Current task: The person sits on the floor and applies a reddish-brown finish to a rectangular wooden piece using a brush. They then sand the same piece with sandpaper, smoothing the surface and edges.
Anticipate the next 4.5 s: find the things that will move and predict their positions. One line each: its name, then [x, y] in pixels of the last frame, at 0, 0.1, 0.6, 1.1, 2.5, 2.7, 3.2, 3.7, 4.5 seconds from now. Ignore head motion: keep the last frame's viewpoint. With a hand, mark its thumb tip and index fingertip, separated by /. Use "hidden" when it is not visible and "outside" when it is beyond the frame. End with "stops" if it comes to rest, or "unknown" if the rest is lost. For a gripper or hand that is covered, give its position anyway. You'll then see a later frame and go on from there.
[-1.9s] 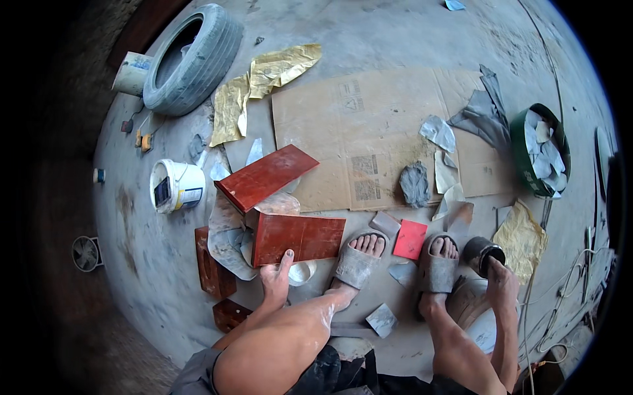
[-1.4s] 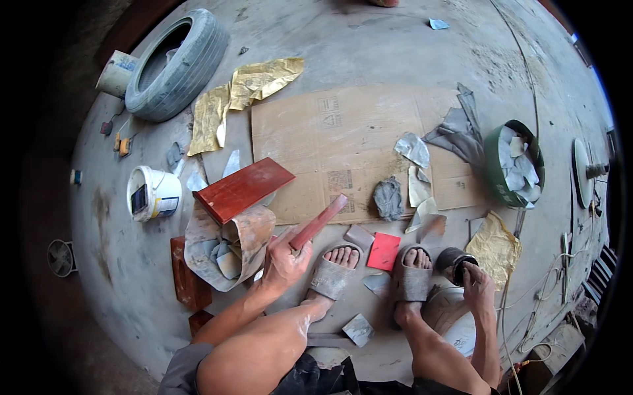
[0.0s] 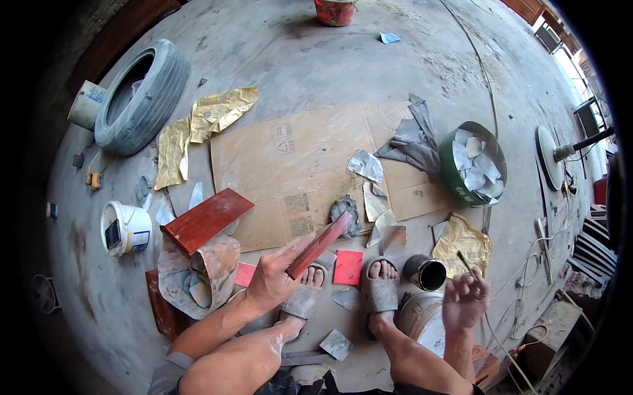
thin paintbrush: [471, 269] [452, 280] [368, 290] [357, 288] [368, 271] [374, 262] [341, 289] [341, 291] [365, 273]
right hand: [483, 276]/[477, 269] [467, 276]/[454, 266] [385, 305]/[375, 291] [371, 303]/[359, 291] [378, 287]/[369, 270] [383, 280]/[375, 263] [361, 308]/[346, 296] [360, 309]/[346, 297] [378, 293]/[366, 277]

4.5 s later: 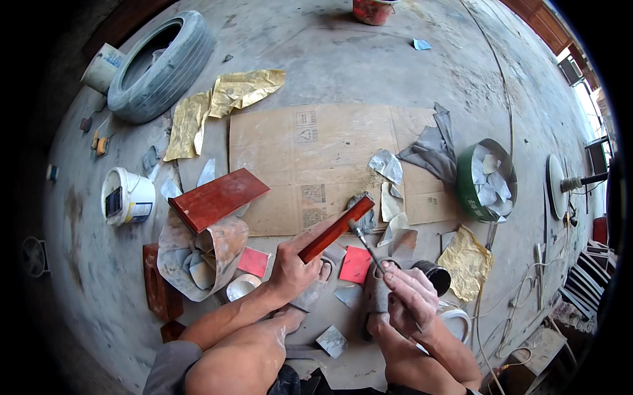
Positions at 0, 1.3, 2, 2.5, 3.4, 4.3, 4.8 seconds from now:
reddish-brown wooden panel: [335, 230] [345, 263] [347, 269] [346, 269] [347, 266] [346, 268] [343, 269]
thin paintbrush: [384, 272] [384, 263] [387, 252] [375, 249] [341, 262] [351, 265] [376, 251]
left hand: [314, 248]/[331, 217] [337, 248]/[342, 242] [338, 247]/[347, 249] [336, 253]/[344, 241] [338, 252]/[344, 254] stops
right hand: [392, 292]/[386, 275] [394, 289]/[391, 268] [388, 273]/[389, 247] [381, 277]/[379, 251] [355, 293]/[347, 268] [364, 292]/[354, 266] [383, 279]/[378, 252]

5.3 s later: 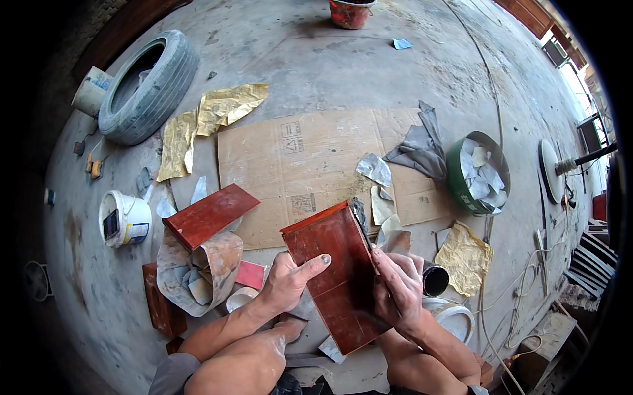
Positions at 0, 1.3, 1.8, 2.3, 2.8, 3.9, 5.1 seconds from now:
reddish-brown wooden panel: [336, 276] [331, 266] [310, 222] [298, 200] [294, 201] stops
thin paintbrush: [376, 255] [402, 233] [466, 276] [422, 288] [417, 285] [414, 285] [396, 298]
left hand: [324, 259]/[332, 256] [319, 253]/[326, 248] [312, 257]/[333, 228] [310, 251]/[332, 223] [308, 250]/[329, 226] [306, 251]/[323, 228] [307, 248]/[326, 223]
right hand: [380, 280]/[375, 254] [408, 269]/[410, 242] [494, 286]/[477, 277] [435, 303]/[423, 284] [432, 300]/[420, 283] [424, 299]/[415, 280] [408, 311]/[397, 298]

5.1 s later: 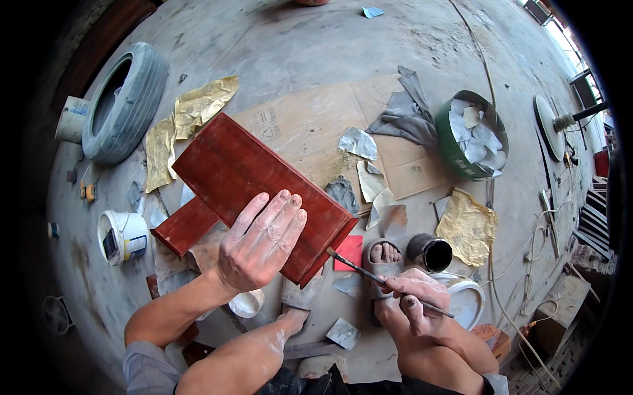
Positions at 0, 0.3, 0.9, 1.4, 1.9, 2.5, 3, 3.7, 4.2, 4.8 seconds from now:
reddish-brown wooden panel: [263, 197] [261, 197] [260, 199] [263, 200] [264, 200] [262, 200] [264, 203] [261, 212] [195, 201] [230, 247]
thin paintbrush: [390, 283] [382, 293] [374, 301] [393, 276] [402, 262] [374, 295] [411, 282] [437, 235] [433, 232] [427, 225]
left hand: [285, 240]/[299, 211] [285, 238]/[299, 208] [285, 237]/[299, 207] [284, 237]/[297, 207] [283, 238]/[297, 208] [283, 236]/[296, 205] [282, 236]/[295, 208] [268, 228]/[257, 197] [175, 212]/[187, 205] [226, 255]/[240, 256]
right hand: [404, 297]/[390, 283] [397, 304]/[382, 291] [390, 312]/[373, 299] [407, 289]/[394, 273] [414, 278]/[402, 260] [386, 308]/[369, 295] [410, 280]/[396, 265] [453, 258]/[444, 235] [449, 251]/[441, 228] [443, 241]/[434, 220]

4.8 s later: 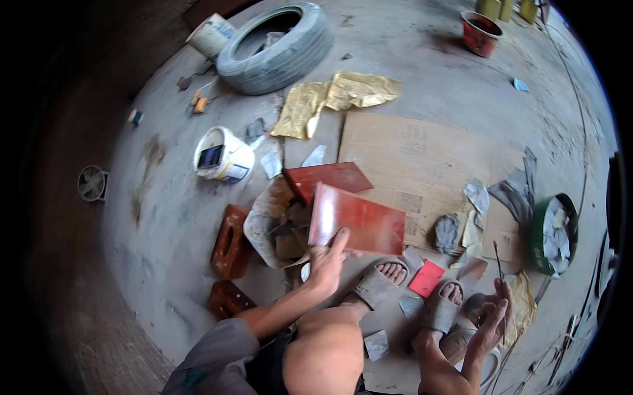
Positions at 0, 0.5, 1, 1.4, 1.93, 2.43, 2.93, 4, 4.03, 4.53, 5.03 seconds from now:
reddish-brown wooden panel: [357, 221] [319, 104] [285, 140] [259, 166] [268, 179] [264, 189] [263, 188] [268, 189] stops
thin paintbrush: [501, 284] [508, 288] [501, 289] [487, 283] [491, 285] [492, 275] [536, 324] [517, 333] [516, 333] [543, 321] [547, 338]
small metal can of dark stain: [479, 308] [479, 308] [479, 308] [479, 308] [479, 308] [479, 308] [479, 308] [479, 308] [479, 311] [503, 312] [536, 350]
left hand: [345, 226]/[353, 233] [302, 112]/[306, 129] [272, 145]/[263, 147] [260, 175]/[260, 175] [264, 188]/[267, 178] [251, 202]/[258, 185] [240, 201]/[245, 188] [271, 246]/[274, 238] [271, 246]/[274, 238] [281, 241]/[283, 235] [243, 268]/[246, 261]
right hand: [507, 303]/[507, 284] [505, 305]/[506, 287] [503, 302]/[502, 286] [499, 298]/[497, 283] [500, 298]/[498, 282] [493, 295]/[494, 280] [514, 329]/[519, 318] [486, 323]/[489, 317] [486, 323]/[488, 317] [502, 323]/[500, 320] [529, 359]/[522, 362]

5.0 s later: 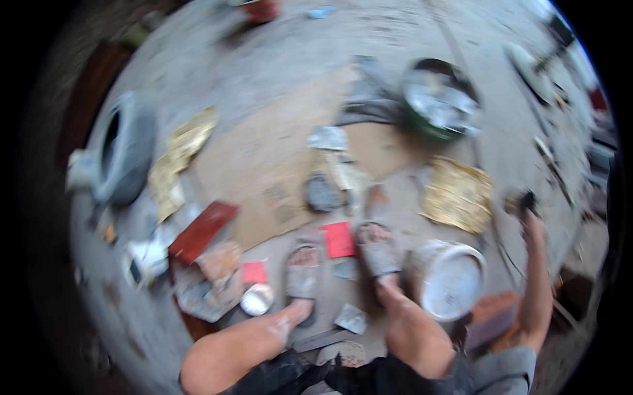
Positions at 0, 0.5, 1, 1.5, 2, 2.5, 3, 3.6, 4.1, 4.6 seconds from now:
reddish-brown wooden panel: [203, 231] [203, 231] [203, 231] [203, 231] [203, 231] [203, 231] [203, 231] [214, 226] [193, 235] [188, 244]
thin paintbrush: [501, 199] [526, 205] stops
crumpled gray rag: [321, 194] [321, 194] [321, 194] [320, 190] [403, 198] [408, 195] stops
pale sandpaper scrap: [357, 197] [357, 197] [357, 197] [357, 197] [383, 196] [376, 199] stops
left hand: [217, 336]/[217, 329] [237, 355]/[237, 349] [272, 316]/[274, 310] [301, 253]/[301, 242] [314, 244]/[300, 226] [183, 279]/[185, 273] [171, 225]/[172, 228] [203, 218]/[204, 222] [183, 231]/[183, 236] [176, 246]/[176, 248]
right hand: [528, 208]/[524, 215] [521, 213]/[515, 217] [399, 205]/[398, 197] [329, 206]/[331, 188] [422, 195]/[420, 189] [375, 227]/[372, 227] [372, 254]/[369, 254] [371, 255]/[369, 255] [369, 255]/[367, 257] [376, 223]/[373, 220]

